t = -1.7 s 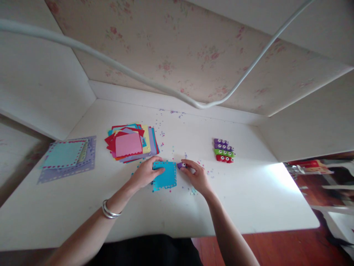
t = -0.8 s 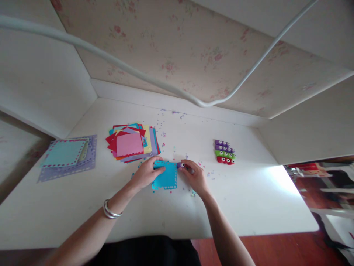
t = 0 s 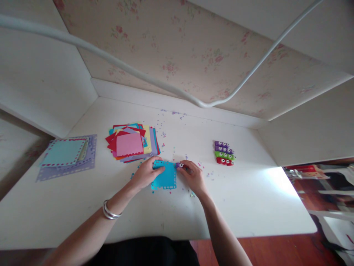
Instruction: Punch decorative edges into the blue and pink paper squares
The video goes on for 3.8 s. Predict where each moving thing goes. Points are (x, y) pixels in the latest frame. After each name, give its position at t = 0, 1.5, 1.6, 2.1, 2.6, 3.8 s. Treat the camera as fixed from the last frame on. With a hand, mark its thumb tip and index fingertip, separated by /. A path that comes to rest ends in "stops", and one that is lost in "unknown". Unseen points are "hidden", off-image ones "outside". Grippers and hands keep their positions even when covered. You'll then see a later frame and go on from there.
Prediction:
left hand: (164, 167)/(163, 161) (163, 167)/(163, 161) (163, 167)/(163, 161) (163, 168)/(164, 161) (165, 168)/(167, 162) (168, 169)/(170, 164)

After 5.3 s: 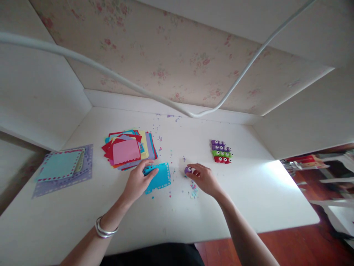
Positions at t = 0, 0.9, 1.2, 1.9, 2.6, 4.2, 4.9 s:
blue paper square: (158, 177) (154, 179) (156, 179) (155, 173) (123, 162) (56, 163) (53, 167)
purple craft punch: (189, 171) (191, 169) (210, 155) hidden hidden hidden hidden
left hand: (156, 168)/(153, 162) (146, 171)/(146, 167) (146, 170)/(146, 167) (144, 169)/(142, 168) (115, 164)/(114, 167) (51, 166)/(44, 161) (117, 150)/(116, 146)
right hand: (189, 173)/(186, 167) (191, 170)/(190, 166) (212, 158)/(210, 153) unknown

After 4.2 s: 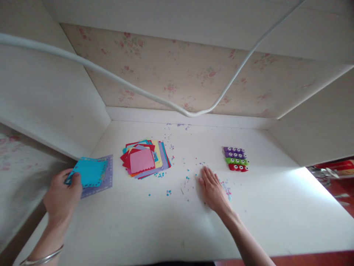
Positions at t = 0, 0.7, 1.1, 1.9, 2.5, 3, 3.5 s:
stack of colored paper squares: (145, 159) (146, 159) (150, 158) (151, 157) (153, 156) (124, 150) (106, 165)
pink paper square: (142, 160) (142, 160) (153, 158) (154, 158) (154, 157) (128, 150) (113, 164)
left hand: (81, 175)/(76, 170) (135, 160)/(133, 156) (143, 159)/(136, 157) (146, 157)/(140, 151) (148, 156)/(144, 146) (124, 153)/(116, 143) (108, 168)/(98, 159)
right hand: (199, 180)/(199, 169) (169, 160)/(167, 155) (165, 159)/(164, 157) (167, 165)/(165, 161) (168, 167)/(165, 162) (151, 183)/(147, 176) (152, 169)/(150, 160)

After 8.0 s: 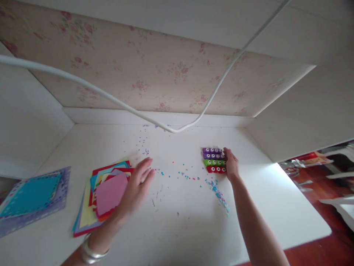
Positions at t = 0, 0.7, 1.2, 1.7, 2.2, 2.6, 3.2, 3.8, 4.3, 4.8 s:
cluster of purple, green and red punches: (215, 160) (214, 160) (179, 146) (150, 134) stops
left hand: (152, 169)/(151, 159) (206, 147)/(205, 145) (169, 135)/(171, 132) (142, 122)/(144, 121) (129, 146)/(132, 145) (121, 181)/(121, 171) (113, 191)/(114, 180) (109, 191)/(114, 181) (111, 190)/(115, 179) (112, 188)/(115, 179)
right hand: (228, 151)/(223, 149) (224, 149)/(218, 148) (186, 135)/(183, 135) (158, 124)/(154, 125) (140, 143)/(136, 141) (109, 153)/(108, 147) (181, 164)/(178, 155) (111, 176)/(108, 167) (207, 161)/(206, 157) (199, 225)/(190, 210)

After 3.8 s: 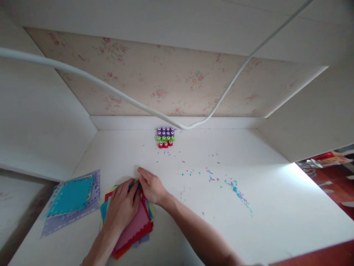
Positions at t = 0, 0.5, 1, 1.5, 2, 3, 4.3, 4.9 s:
right hand: (141, 177)/(136, 169) (226, 162)/(223, 157) (229, 222)/(216, 209) (194, 170)/(189, 162) (136, 150)/(139, 143) (220, 161)/(216, 154) (159, 158)/(156, 156) (143, 156)/(141, 151)

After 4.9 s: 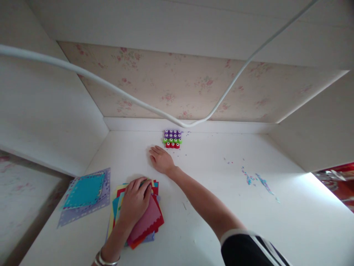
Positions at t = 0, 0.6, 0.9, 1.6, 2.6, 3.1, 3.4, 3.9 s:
stack of colored paper squares: (137, 212) (137, 212) (137, 212) (137, 212) (152, 185) stops
pink paper square: (145, 217) (145, 217) (145, 217) (145, 217) (150, 187) stops
left hand: (150, 187)/(152, 181) (150, 187)/(152, 181) (150, 188)/(152, 181) (117, 206)/(114, 197) (141, 184)/(139, 178) (147, 191)/(140, 181) (142, 191)/(140, 181) (140, 189)/(140, 182)
right hand: (152, 156)/(150, 152) (211, 163)/(213, 158) (250, 172)/(247, 166) (223, 173)/(220, 168) (175, 186)/(171, 182) (187, 196)/(182, 195) stops

